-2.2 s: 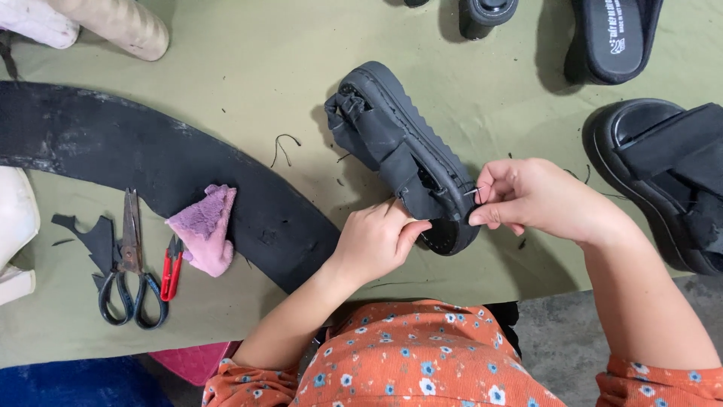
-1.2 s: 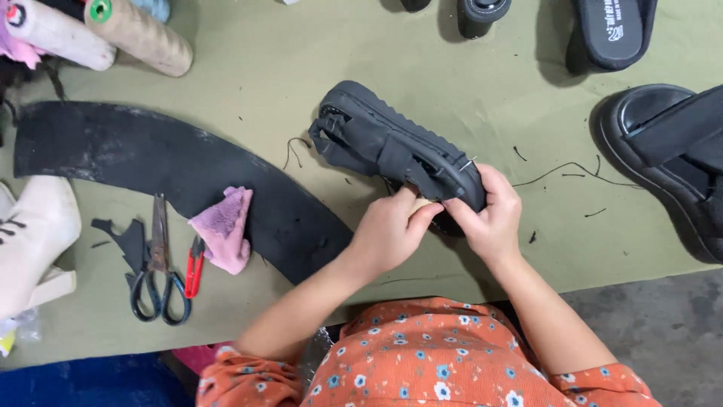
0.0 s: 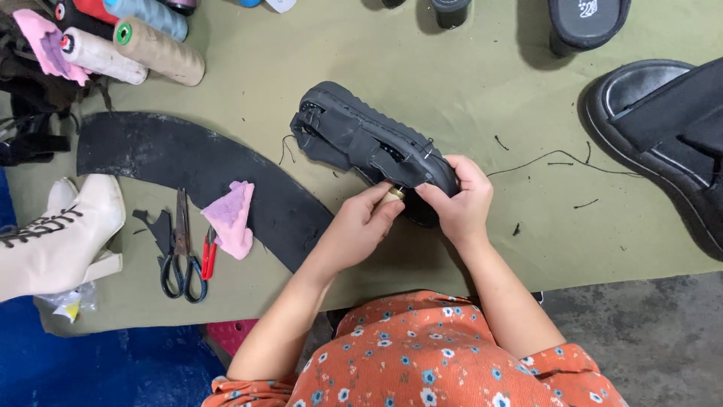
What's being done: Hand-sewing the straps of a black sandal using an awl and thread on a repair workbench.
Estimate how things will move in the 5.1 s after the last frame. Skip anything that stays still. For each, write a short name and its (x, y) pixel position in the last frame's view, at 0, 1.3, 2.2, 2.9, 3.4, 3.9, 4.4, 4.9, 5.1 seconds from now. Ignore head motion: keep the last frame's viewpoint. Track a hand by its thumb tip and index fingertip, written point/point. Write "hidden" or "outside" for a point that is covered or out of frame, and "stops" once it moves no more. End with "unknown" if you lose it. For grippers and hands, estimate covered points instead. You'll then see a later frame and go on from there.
black sandal with crossed straps: (375, 149) (377, 152) (358, 153) (353, 149) (355, 135) (365, 133) (365, 136) (354, 148) (356, 149)
wooden-handled awl: (394, 196) (394, 203) (364, 231) (351, 195) (339, 163) (380, 146) (356, 139) (372, 189) (391, 190)
long black sewing thread: (557, 151) (557, 151) (557, 151) (557, 151) (557, 151) (557, 151) (554, 183) (549, 185) (574, 186)
left hand: (402, 201)/(408, 202) (398, 214)/(384, 172) (366, 240)/(366, 194) (348, 209)/(358, 185) (346, 163)/(338, 157) (399, 157)/(389, 159) (384, 160)/(370, 155) (389, 200)/(381, 187) (411, 199)/(390, 194)
right hand: (416, 184)/(433, 168) (418, 178)/(431, 165) (417, 173)/(437, 148) (436, 138)/(439, 136) (434, 139)/(434, 139) (441, 129)/(437, 138) (441, 159)/(446, 166) (441, 167)/(449, 174) (458, 180)/(459, 181)

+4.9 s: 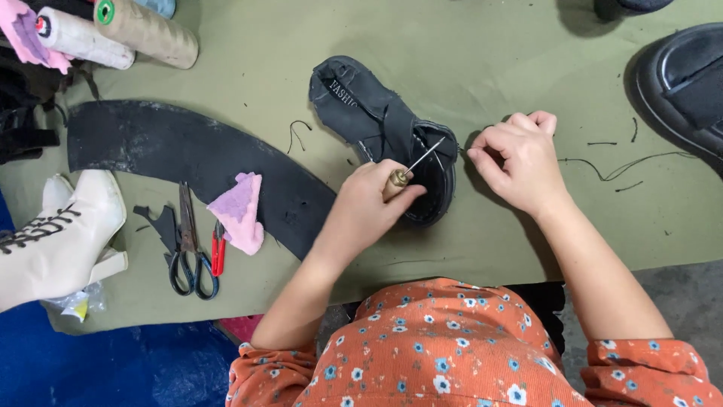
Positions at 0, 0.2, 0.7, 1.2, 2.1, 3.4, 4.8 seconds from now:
black sandal with crossed straps: (386, 136) (387, 136) (389, 136) (390, 126) (417, 116) (384, 154) (390, 131)
wooden-handled awl: (400, 179) (419, 179) (388, 170) (357, 165) (326, 249) (305, 167) (376, 158)
long black sewing thread: (590, 166) (617, 166) (544, 167) (529, 153) (615, 180) (546, 179) (576, 180)
left hand: (420, 191)/(409, 176) (443, 189)/(419, 183) (415, 183)/(412, 190) (388, 180)/(394, 170) (377, 252)/(377, 244) (339, 157)/(357, 151) (409, 155)/(421, 151)
right hand: (473, 151)/(481, 158) (492, 164)/(492, 165) outside/(705, 221) (600, 144)/(599, 112) (452, 162)/(473, 161) (690, 136)/(683, 142) (440, 134)/(450, 132)

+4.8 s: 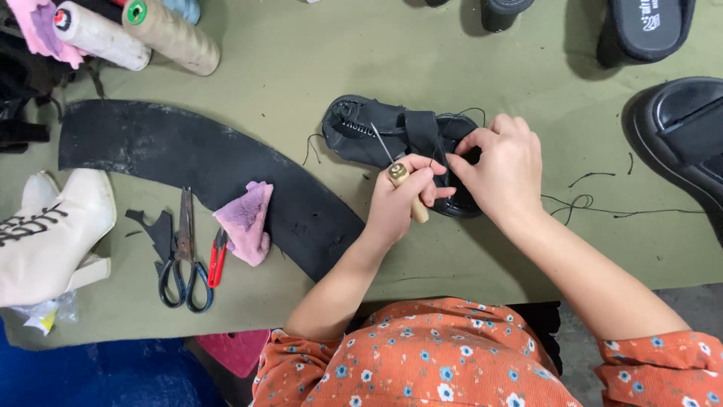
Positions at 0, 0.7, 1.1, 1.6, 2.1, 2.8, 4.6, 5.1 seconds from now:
black sandal with crossed straps: (409, 149) (404, 155) (408, 154) (413, 149) (413, 149) (413, 149) (423, 143) (419, 145)
wooden-handled awl: (398, 173) (394, 173) (395, 172) (402, 170) (392, 211) (458, 202) (410, 120) (409, 123)
long black sewing thread: (576, 205) (595, 215) (578, 208) (628, 216) (564, 220) (580, 208) hidden hidden
left hand: (430, 173)/(441, 170) (424, 172)/(436, 170) (425, 172)/(437, 170) (431, 170)/(442, 167) (411, 202)/(425, 172) (484, 206)/(481, 195) (454, 120)/(433, 146) (444, 118)/(432, 143)
right hand: (456, 155)/(467, 154) (461, 149)/(460, 151) (447, 159)/(463, 160) (470, 144)/(477, 126) (586, 192)/(585, 164) (481, 252)/(483, 254) unknown

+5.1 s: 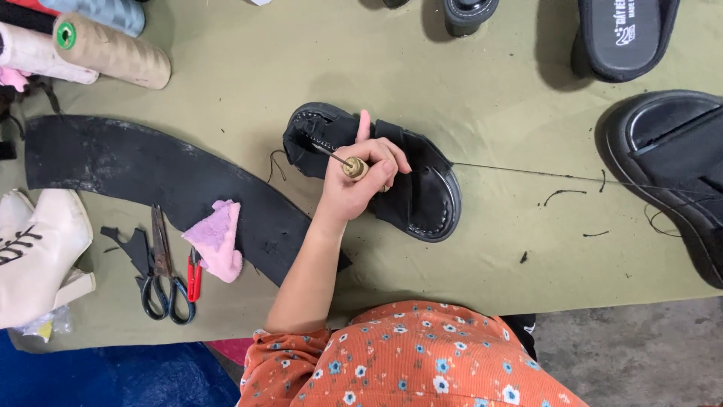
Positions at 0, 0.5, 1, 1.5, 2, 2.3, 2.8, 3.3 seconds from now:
black sandal with crossed straps: (380, 172) (378, 172) (364, 191) (332, 203) (325, 211) (324, 214) (338, 204) (338, 203)
wooden-handled awl: (355, 167) (354, 171) (301, 189) (254, 273) (302, 265) (312, 264) (330, 253) (319, 254)
long black sewing thread: hidden hidden (524, 201) (474, 239) (478, 242) (451, 230) (484, 215) (488, 216)
left hand: (391, 162)/(381, 186) (393, 167)/(386, 189) (335, 185)/(335, 208) (286, 252)/(290, 273) (328, 255)/(306, 272) (334, 251)/(315, 269) (346, 242)/(341, 249) (341, 244)/(322, 261)

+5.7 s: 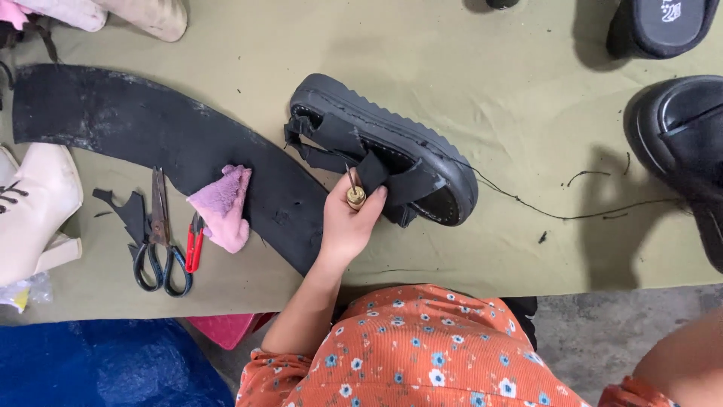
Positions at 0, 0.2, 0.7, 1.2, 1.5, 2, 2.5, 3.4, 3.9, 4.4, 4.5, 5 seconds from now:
black sandal with crossed straps: (384, 150) (384, 149) (359, 132) (361, 137) (361, 137) (361, 137) (361, 137) (361, 137) (361, 137) (361, 144) (360, 144) (346, 155)
wooden-handled awl: (356, 197) (355, 186) (419, 159) (502, 196) (502, 207) (475, 201) (512, 193) (275, 242) (379, 208) (357, 195) (348, 200) (309, 205)
long black sewing thread: (559, 217) (497, 187) (551, 219) (571, 176) (577, 181) (575, 185) (580, 195) (530, 142) (544, 138) (551, 142) (550, 145) (518, 170)
left hand: (381, 190)/(382, 180) (381, 179)/(385, 164) (417, 171)/(424, 124) (497, 198)/(490, 193) (517, 217)/(517, 211) (501, 201)/(495, 205) (556, 219)/(573, 184) (313, 241)/(312, 206) (399, 201)/(398, 190) (380, 181)/(381, 187) (374, 186)/(375, 194) (335, 211)/(332, 205)
right hand: (621, 187)/(614, 180) (512, 204)/(519, 171) (595, 174)/(595, 178) (536, 208)/(544, 207) (535, 221)/(533, 206) (609, 225)/(610, 233) (651, 230)/(644, 229) (634, 209)/(619, 180) (432, 135)/(428, 148) (405, 207)/(428, 157) (394, 210)/(427, 158) (380, 227)/(409, 181)

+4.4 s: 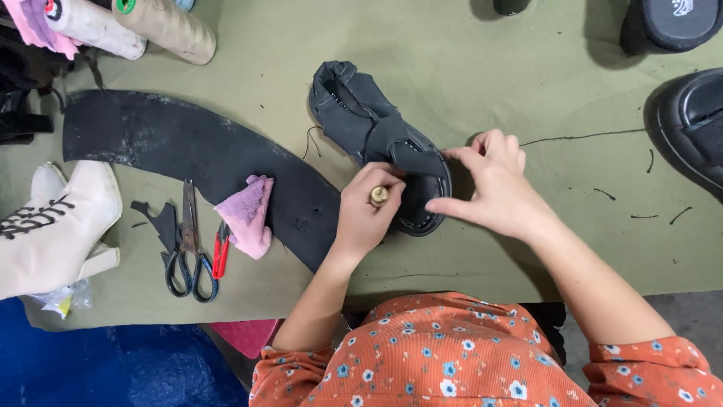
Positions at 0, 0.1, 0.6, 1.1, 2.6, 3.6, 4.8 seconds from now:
black sandal with crossed straps: (382, 147) (381, 147) (367, 158) (365, 159) (396, 142) (436, 161) (425, 163)
wooden-handled awl: (378, 196) (370, 201) (331, 208) (334, 207) (333, 178) (416, 207) (446, 193)
long black sewing thread: (576, 137) (575, 139) (538, 166) (545, 190) (532, 178) (623, 162) (623, 162)
left hand: (401, 181)/(402, 187) (395, 187)/(396, 194) (357, 213)/(354, 208) (356, 219)/(350, 214) (361, 180)/(361, 185) (410, 205)/(443, 169) (446, 200)/(451, 177)
right hand: (427, 207)/(449, 158) (416, 210)/(448, 159) (402, 227)/(430, 181) (409, 227)/(426, 191) (481, 154)/(484, 161) (500, 145)/(487, 137) (492, 195)/(491, 184)

